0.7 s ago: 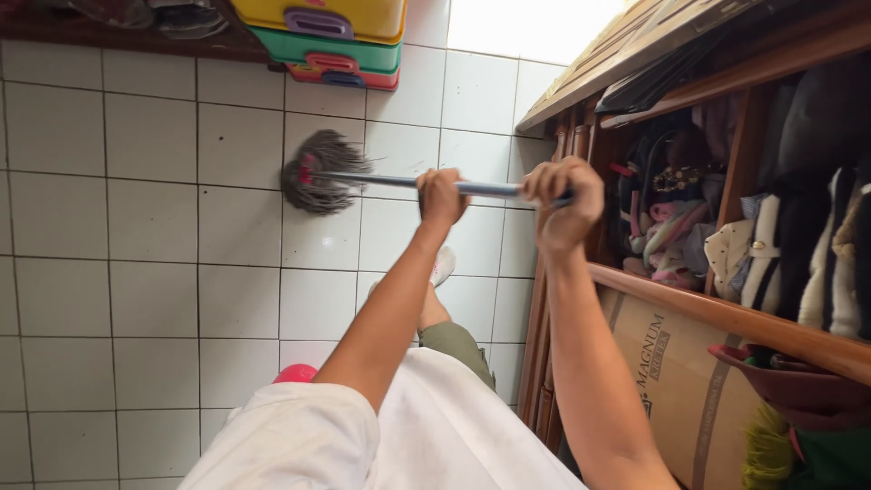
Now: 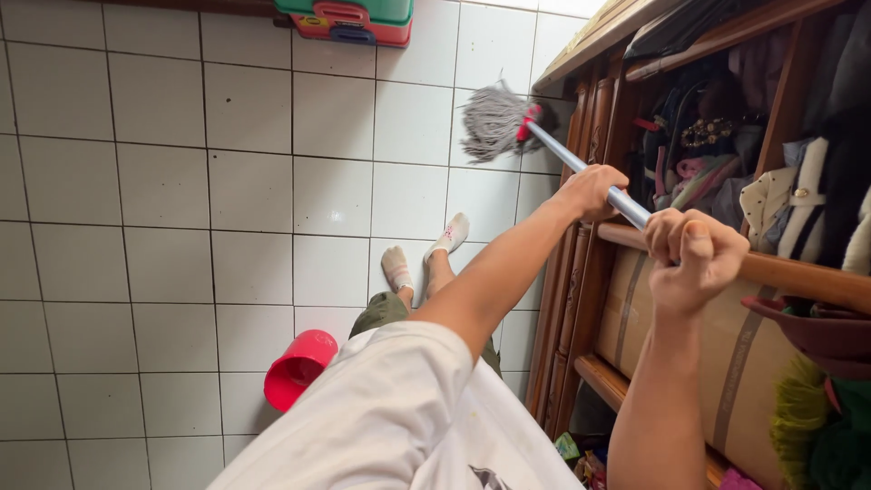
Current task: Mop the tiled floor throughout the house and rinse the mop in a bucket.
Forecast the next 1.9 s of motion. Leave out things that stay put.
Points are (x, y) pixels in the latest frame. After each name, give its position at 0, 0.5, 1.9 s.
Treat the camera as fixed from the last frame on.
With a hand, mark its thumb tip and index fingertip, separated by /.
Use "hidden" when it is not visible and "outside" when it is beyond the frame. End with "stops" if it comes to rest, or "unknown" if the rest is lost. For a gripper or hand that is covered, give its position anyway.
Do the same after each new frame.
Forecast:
gray string mop with blue handle: (572, 162) (432, 172) (557, 220)
left hand: (619, 203)/(616, 201) (496, 189)/(493, 186) (614, 257)/(599, 255)
right hand: (714, 230)/(688, 257) (620, 211)/(601, 233) (813, 328)/(748, 323)

